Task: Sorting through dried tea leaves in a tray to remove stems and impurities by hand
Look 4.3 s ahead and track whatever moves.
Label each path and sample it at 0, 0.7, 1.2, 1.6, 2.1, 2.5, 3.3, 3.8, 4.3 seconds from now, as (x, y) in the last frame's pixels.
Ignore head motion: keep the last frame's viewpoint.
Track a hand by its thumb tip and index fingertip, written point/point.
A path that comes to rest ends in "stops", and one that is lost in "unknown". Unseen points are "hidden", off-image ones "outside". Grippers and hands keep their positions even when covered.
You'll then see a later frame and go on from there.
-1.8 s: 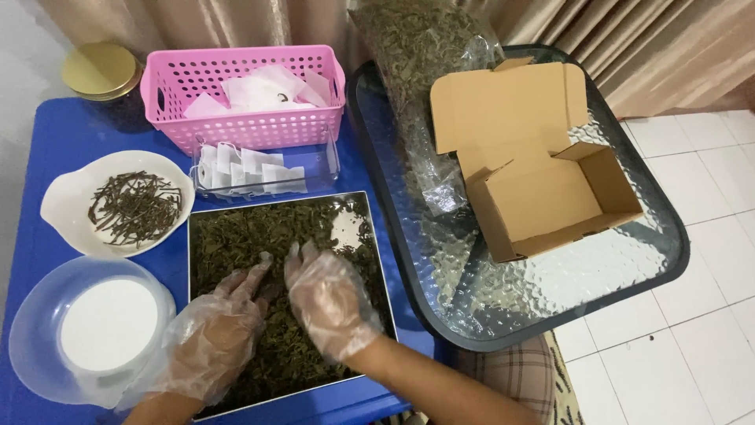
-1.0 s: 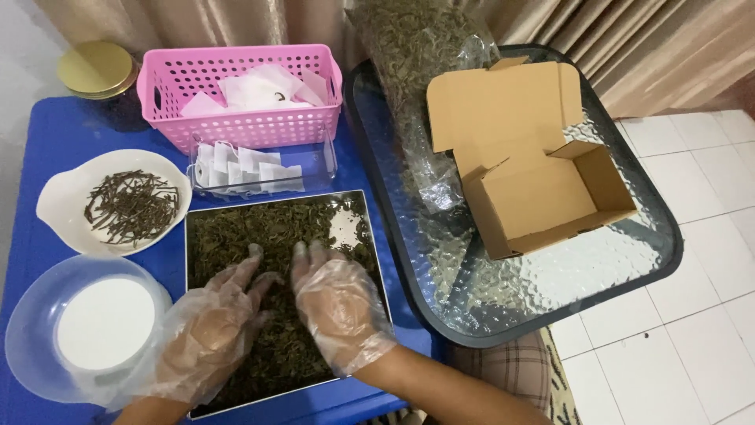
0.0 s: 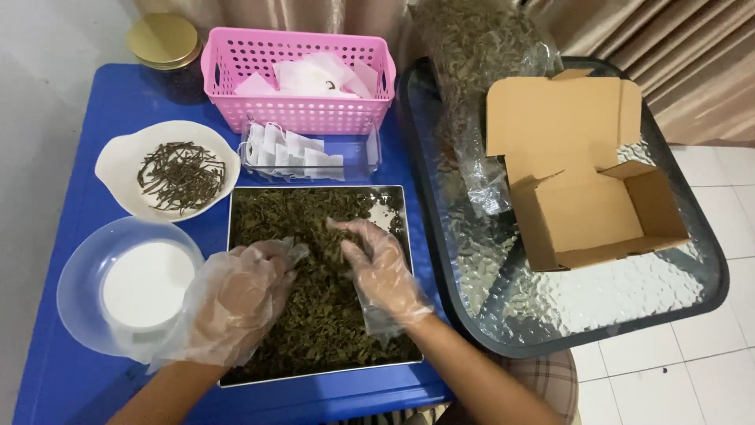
thin brown tea stem: hidden hidden hidden hidden (317, 263) (318, 268) (157, 160) hidden hidden
left hand: (260, 265)/(281, 248) (305, 264)/(303, 243) (306, 264)/(304, 264) (299, 244)/(287, 263) (307, 257)/(298, 255) (307, 262)/(306, 264) (164, 180)/(167, 172) (260, 271)/(273, 244) (269, 258)/(295, 243)
right hand: (341, 242)/(332, 224) (344, 252)/(331, 240) (339, 256)/(325, 251) (339, 259)/(345, 247) (322, 265)/(329, 265) (355, 273)/(336, 276) (404, 243)/(387, 227) (398, 255)/(375, 251) (366, 250)/(344, 248)

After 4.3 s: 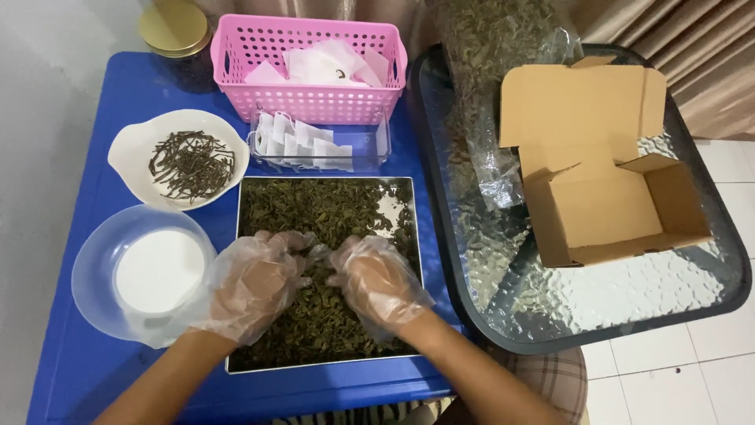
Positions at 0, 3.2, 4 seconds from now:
left hand: (275, 250)/(301, 235) (304, 246)/(298, 245) (306, 250)/(298, 247)
right hand: (373, 243)/(351, 241) (387, 239)/(370, 242) (335, 261)/(345, 257)

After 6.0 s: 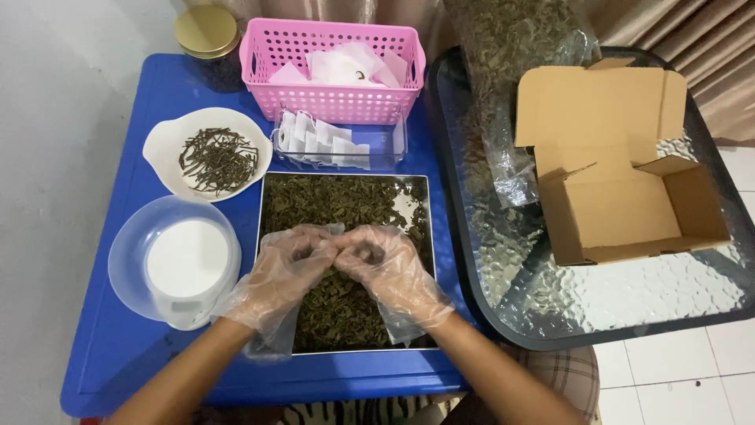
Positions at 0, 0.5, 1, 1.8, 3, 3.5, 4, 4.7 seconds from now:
thin brown tea stem: (336, 247) (216, 144) hidden hidden hidden hidden hidden hidden
left hand: (342, 250)/(336, 259) (164, 150)/(159, 147) (250, 157)/(248, 162) (293, 257)/(319, 244) (317, 258)/(306, 237) (324, 262)/(318, 237) (342, 268)/(332, 262) (340, 259)/(333, 265)
right hand: (328, 256)/(328, 241) (353, 236)/(344, 226) (443, 266)/(401, 233) (358, 244)/(351, 245) (390, 239)/(377, 244) (407, 245)/(401, 245) (367, 257)/(360, 260) (350, 249)/(347, 260)

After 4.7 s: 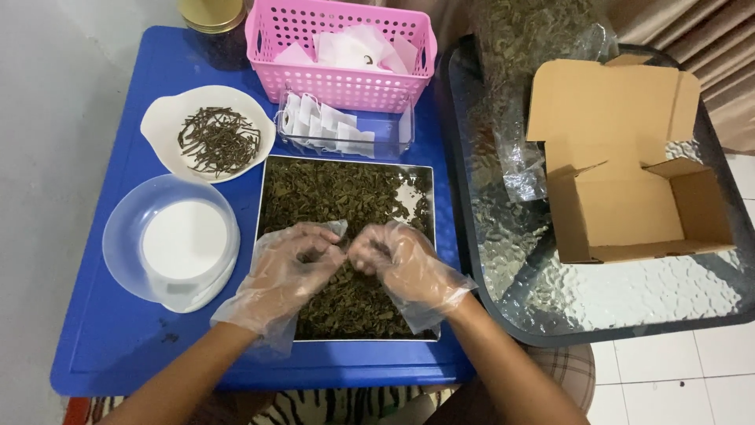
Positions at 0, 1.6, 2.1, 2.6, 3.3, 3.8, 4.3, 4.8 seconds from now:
left hand: (344, 250)/(337, 255) (300, 217)/(291, 232) (316, 272)/(323, 266) (293, 266)/(301, 272) (290, 262)/(296, 271) (280, 260)/(294, 274) (344, 274)/(341, 280) (341, 246)/(340, 245)
right hand: (354, 240)/(351, 250) (430, 237)/(428, 232) (411, 241)/(401, 233) (373, 260)/(364, 261) (411, 255)/(413, 267) (371, 279)/(370, 288) (356, 244)/(355, 247) (355, 243)/(355, 239)

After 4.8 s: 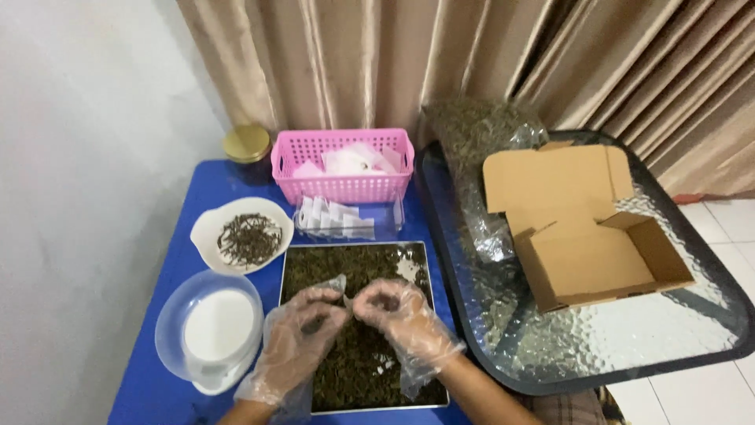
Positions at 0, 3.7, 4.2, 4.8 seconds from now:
left hand: (344, 315)/(344, 316) (337, 336)/(345, 306) (345, 346)/(348, 311) (357, 304)/(355, 308)
right hand: (354, 310)/(354, 307) (382, 305)/(379, 294) (423, 286)/(404, 276) (366, 300)/(362, 293)

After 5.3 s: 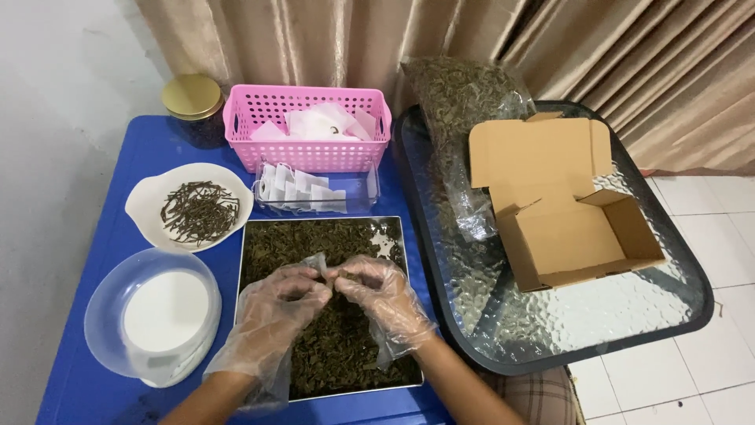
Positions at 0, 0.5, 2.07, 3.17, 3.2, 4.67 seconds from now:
thin brown tea stem: (329, 280) (213, 208) hidden hidden hidden hidden
left hand: (325, 300)/(324, 294) (238, 221)/(223, 229) (259, 257)/(293, 250) (263, 273)/(264, 264) (271, 279)/(266, 263) (272, 279)/(264, 273)
right hand: (335, 282)/(330, 275) (331, 280)/(327, 278) (345, 289)/(344, 298) (400, 273)/(378, 266) (398, 273)/(378, 265) (382, 246)/(368, 227)

